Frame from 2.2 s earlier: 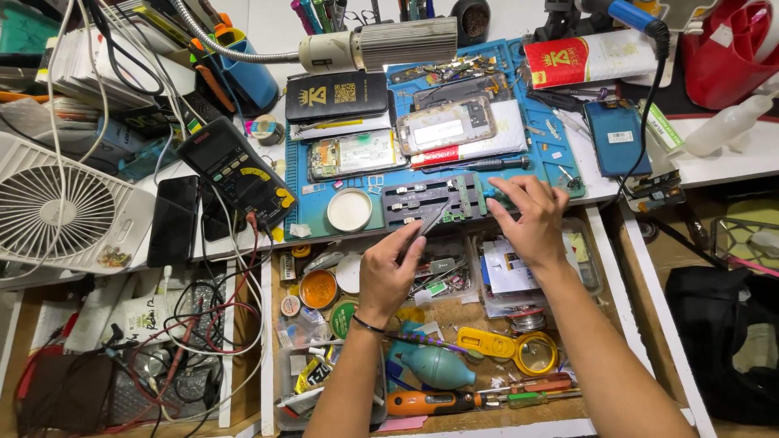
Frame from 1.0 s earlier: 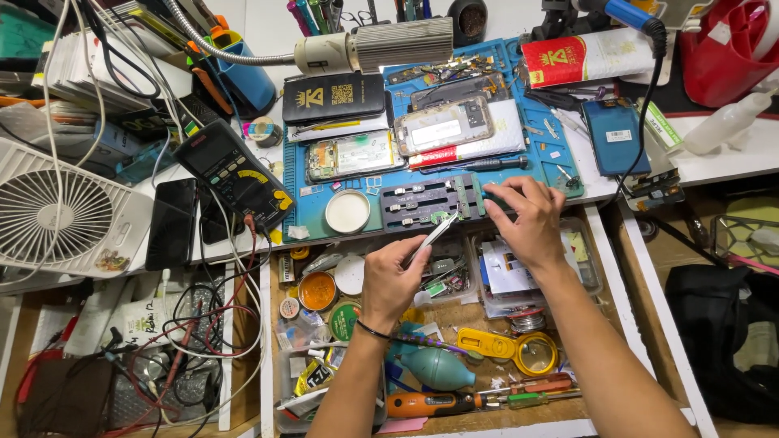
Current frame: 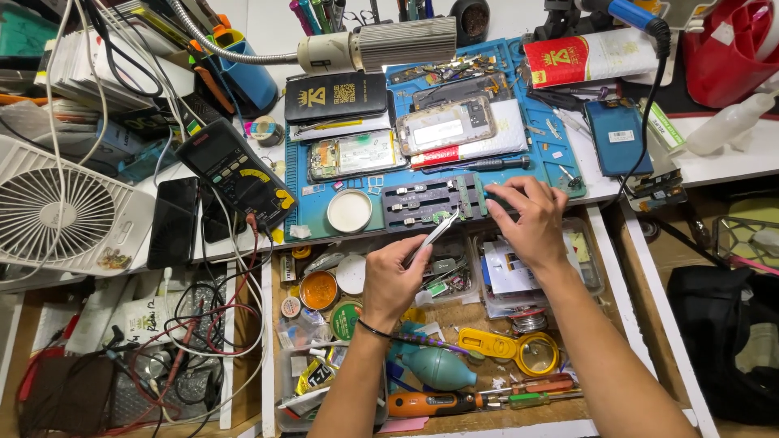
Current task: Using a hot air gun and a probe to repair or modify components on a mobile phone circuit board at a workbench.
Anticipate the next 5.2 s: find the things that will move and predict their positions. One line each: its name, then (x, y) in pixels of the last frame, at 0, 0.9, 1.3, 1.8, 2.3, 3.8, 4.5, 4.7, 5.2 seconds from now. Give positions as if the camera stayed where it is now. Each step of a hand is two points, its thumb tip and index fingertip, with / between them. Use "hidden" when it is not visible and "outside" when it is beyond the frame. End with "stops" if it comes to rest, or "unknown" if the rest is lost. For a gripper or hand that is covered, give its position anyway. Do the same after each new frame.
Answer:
metal tweezers: (437, 231) (437, 231) (437, 232) (432, 228) (437, 231) (384, 227) (393, 244) (416, 234) (454, 280)
left hand: (429, 246)/(431, 236) (428, 246)/(430, 236) (428, 246)/(430, 236) (424, 243)/(426, 232) (428, 246)/(429, 235) (386, 242)/(383, 239) (394, 253)/(396, 249) (402, 252)/(417, 243) (441, 287)/(446, 274)
right hand: (490, 201)/(488, 189) (490, 201)/(489, 189) (490, 201)/(489, 189) (490, 202)/(490, 188) (490, 203)/(492, 185) (490, 209)/(493, 194) (507, 204)/(492, 196) (519, 203)/(502, 195) (562, 177)/(567, 174)

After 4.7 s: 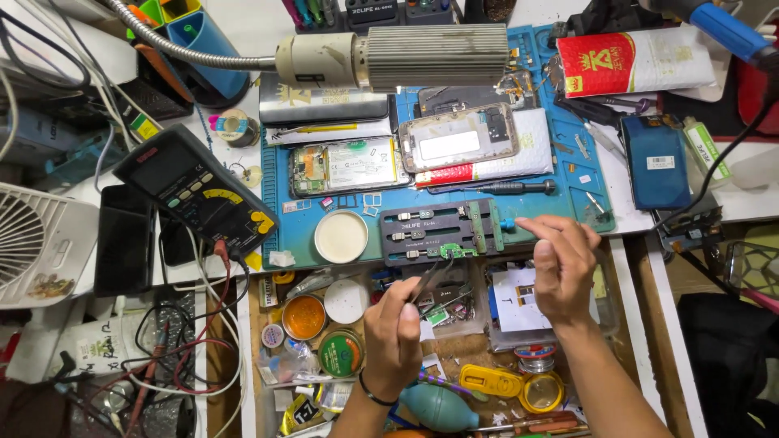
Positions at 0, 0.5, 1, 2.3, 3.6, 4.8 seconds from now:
metal tweezers: (425, 281) (460, 318) (449, 296) (417, 301) stops
teal rubber air blower: (437, 408) (437, 408) (437, 408) (448, 376) (426, 406) (426, 406)
purple and yellow brush: (441, 383) (441, 383) (441, 383) (440, 352) (425, 351) (425, 351)
left hand: (409, 307)/(423, 287) (447, 330)/(453, 315) (431, 301)/(435, 286) (431, 401)/(433, 381) (296, 416)/(296, 393) (359, 371)/(372, 344)
right hand: (545, 246)/(519, 224) (595, 213)/(600, 209) (602, 212)/(580, 221) (564, 225)/(572, 211) (564, 227)/(569, 211) (584, 227)/(583, 207)

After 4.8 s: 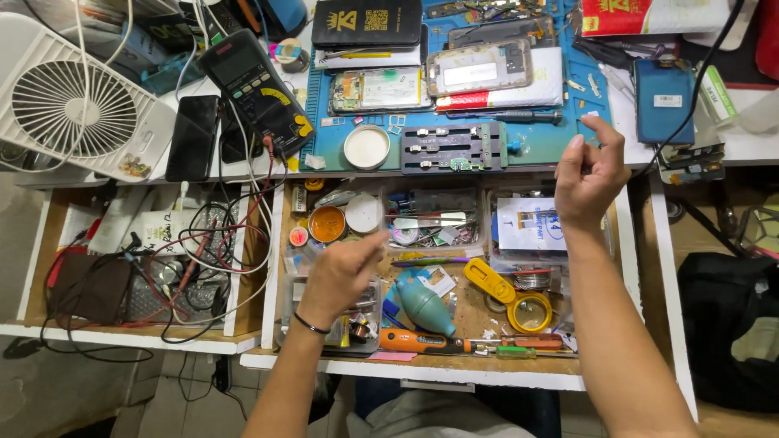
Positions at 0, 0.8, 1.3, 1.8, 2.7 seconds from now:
left hand: (369, 252)/(383, 229) (281, 234)/(286, 203) (292, 257)/(288, 214) (354, 243)/(375, 212) (415, 363)/(410, 369)
right hand: (583, 139)/(583, 119) (581, 138)/(582, 120) (588, 136)/(588, 118) (616, 138)/(616, 122) (603, 151)/(602, 134)

